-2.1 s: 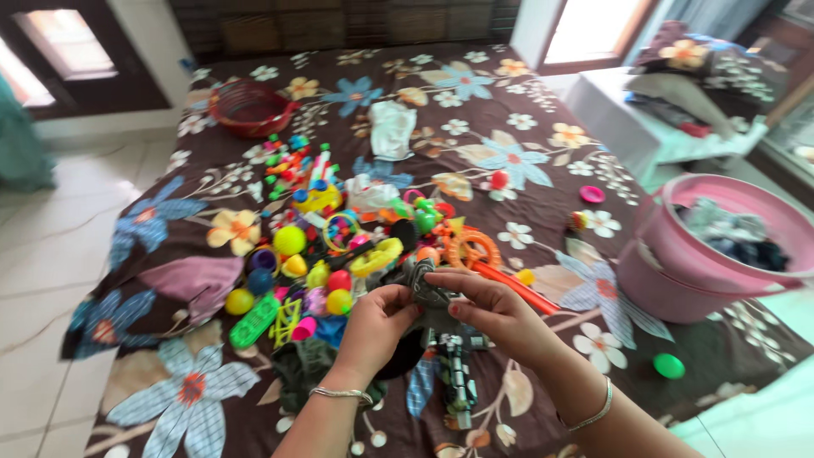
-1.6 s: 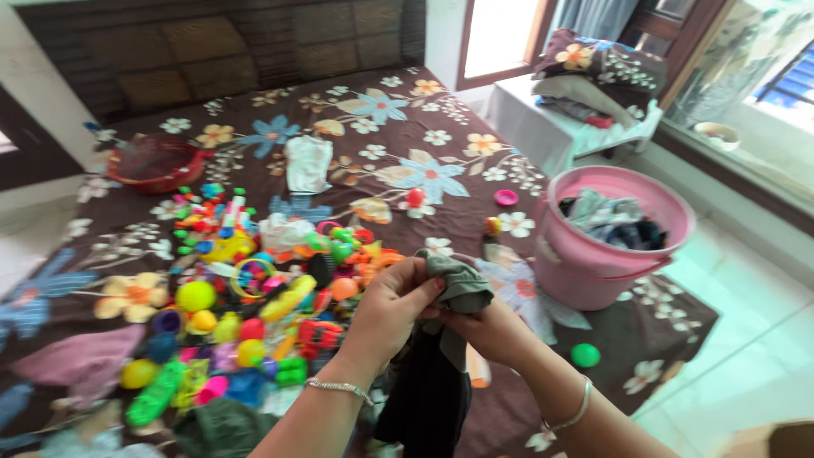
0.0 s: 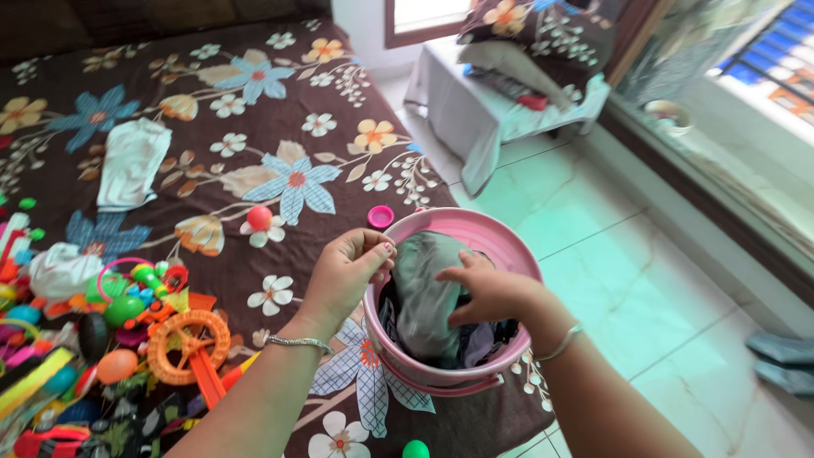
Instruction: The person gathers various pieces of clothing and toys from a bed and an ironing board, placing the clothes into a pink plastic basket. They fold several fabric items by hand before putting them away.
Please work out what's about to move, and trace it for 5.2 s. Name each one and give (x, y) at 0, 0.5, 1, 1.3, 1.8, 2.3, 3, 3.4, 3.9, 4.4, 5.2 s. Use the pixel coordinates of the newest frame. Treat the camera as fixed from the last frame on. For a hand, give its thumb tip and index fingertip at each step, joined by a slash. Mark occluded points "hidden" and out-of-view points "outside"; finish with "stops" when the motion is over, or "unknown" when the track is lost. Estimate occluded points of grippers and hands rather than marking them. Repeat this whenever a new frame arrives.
grey-green and black garment: (426, 293) (426, 290) (379, 292) (379, 292) (379, 292) (379, 292) (379, 292) (379, 292) (379, 292) (379, 292) hidden
dark olive green garment: outside outside outside outside outside outside outside outside outside outside (279, 286)
left hand: (384, 244)/(390, 247) (377, 280)/(380, 282) (123, 394)/(140, 386) outside outside outside outside outside outside outside (215, 265)/(237, 261)
right hand: (455, 316)/(431, 271) (432, 336)/(418, 288) (203, 386)/(197, 349) outside outside outside outside outside outside outside (316, 287)/(325, 237)

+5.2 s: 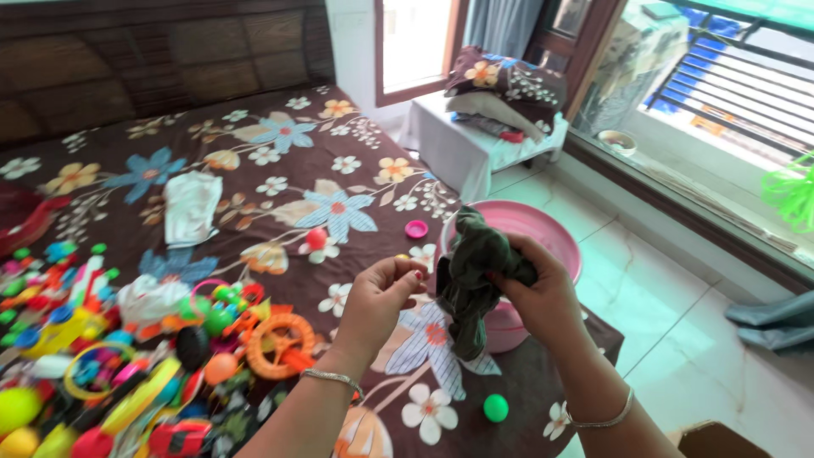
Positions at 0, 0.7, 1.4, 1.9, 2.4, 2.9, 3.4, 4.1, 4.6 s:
dark olive green garment: (476, 274) (495, 289) (434, 293) stops
left hand: (414, 270)/(423, 267) (469, 258)/(474, 257) (331, 357)/(334, 350) outside outside outside outside outside outside
right hand: (491, 275)/(494, 241) (509, 305)/(493, 278) (432, 308)/(417, 298) outside outside outside outside outside outside

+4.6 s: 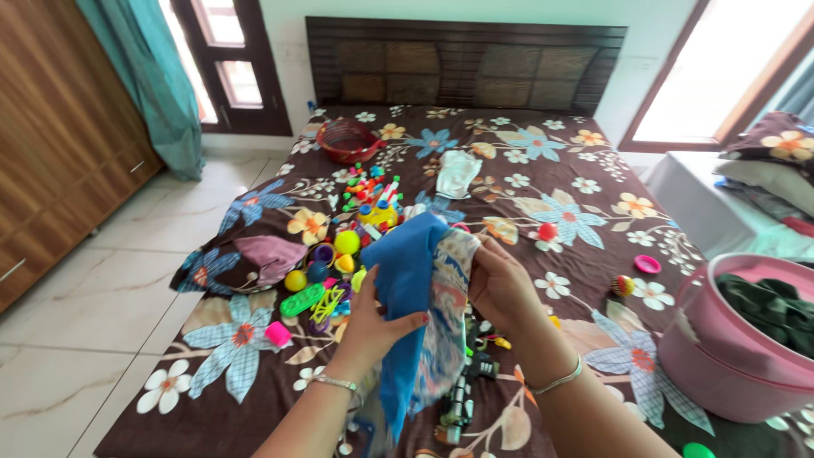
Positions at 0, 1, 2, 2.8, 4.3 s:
blue and white patterned cloth: (417, 305) (791, 314) outside (801, 353) hidden
left hand: (420, 319)/(377, 270) (743, 259)/(737, 250) (800, 295)/(786, 282) (787, 329)/(762, 321) (319, 286)/(325, 277)
right hand: (476, 243)/(459, 235) outside outside outside (411, 251)/(398, 249)

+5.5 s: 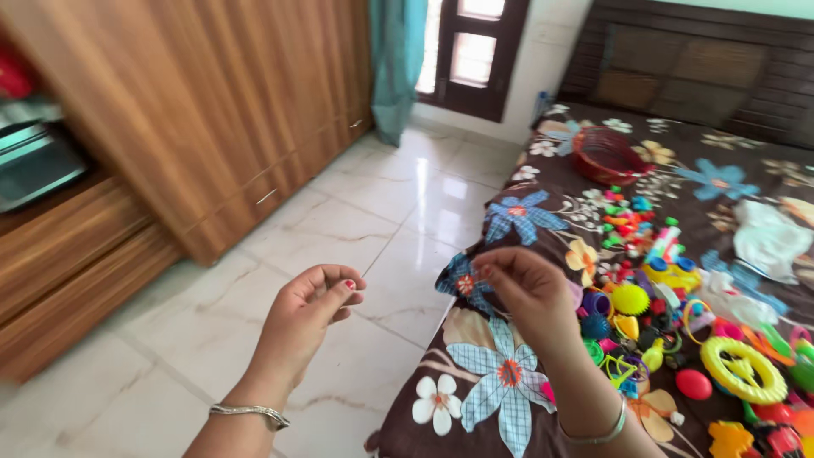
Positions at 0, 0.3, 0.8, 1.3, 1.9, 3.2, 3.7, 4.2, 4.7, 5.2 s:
brown floral pillow: (515, 248) (515, 248) (515, 248) (515, 248) (670, 327) (690, 337) (694, 334) (688, 364) (662, 369) (658, 371)
left hand: (347, 285)/(357, 284) (376, 247)/(384, 248) (457, 190)/(464, 194) (602, 183)/(607, 189) (651, 243)/(651, 246) (724, 262)/(729, 266) (789, 268)/(790, 267) (683, 287)/(706, 292) (683, 296)/(727, 301) (702, 296)/(706, 299)
right hand: (489, 270)/(480, 264) (511, 257)/(504, 252) (573, 222)/(567, 220) (702, 253)/(701, 252) (707, 302)/(715, 304) (704, 321)/(715, 327) (812, 335)/outside (749, 341)/(787, 348) (687, 341)/(756, 371) (704, 358)/(724, 366)

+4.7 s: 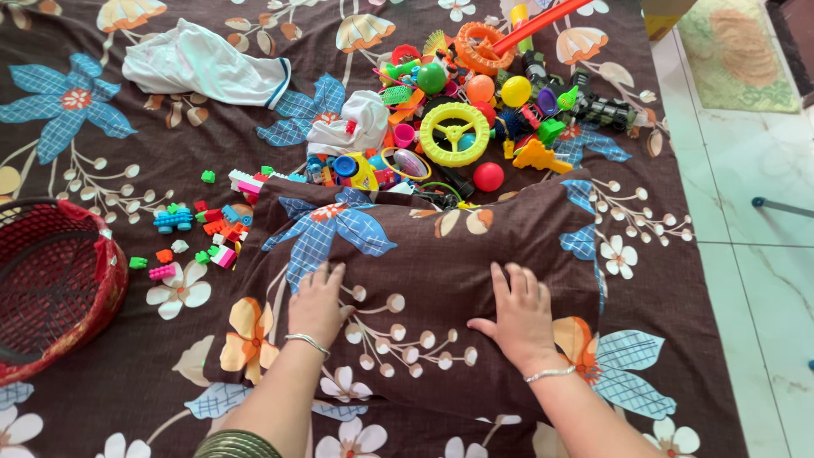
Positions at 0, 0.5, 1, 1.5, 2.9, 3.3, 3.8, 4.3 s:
brown floral pillow: (413, 299) (418, 307) (447, 348) outside outside outside outside outside
left hand: (352, 312)/(342, 260) (355, 295)/(358, 290) (391, 295)/(389, 289) outside outside outside outside outside
right hand: (471, 325)/(495, 262) (492, 310)/(498, 290) (576, 355)/(569, 341) outside outside outside outside outside

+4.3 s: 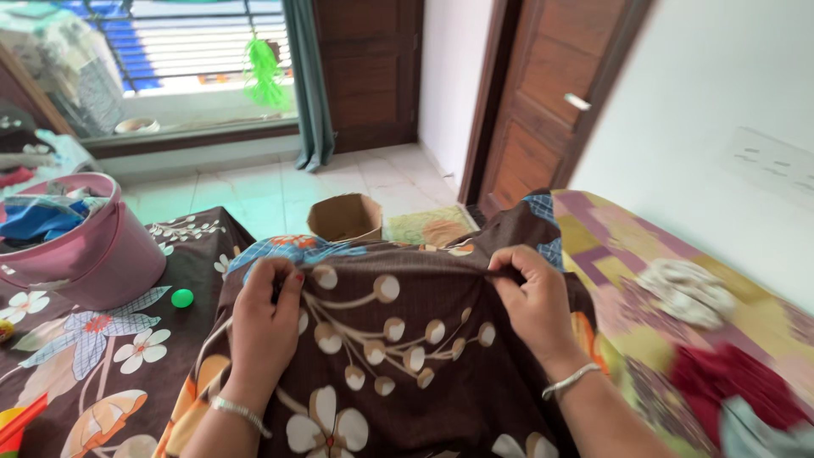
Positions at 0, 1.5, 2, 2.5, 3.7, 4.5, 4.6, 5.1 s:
brown floral pillow: (394, 343) (251, 79) (173, 49) (102, 29) outside outside outside outside
left hand: (296, 276)/(291, 274) (185, 54)/(181, 52) (108, 16)/(104, 15) (31, 2)/(30, 2) outside outside outside outside
right hand: (498, 278)/(498, 270) (284, 49)/(280, 46) (208, 22)/(206, 20) (127, 1)/outside outside outside outside outside

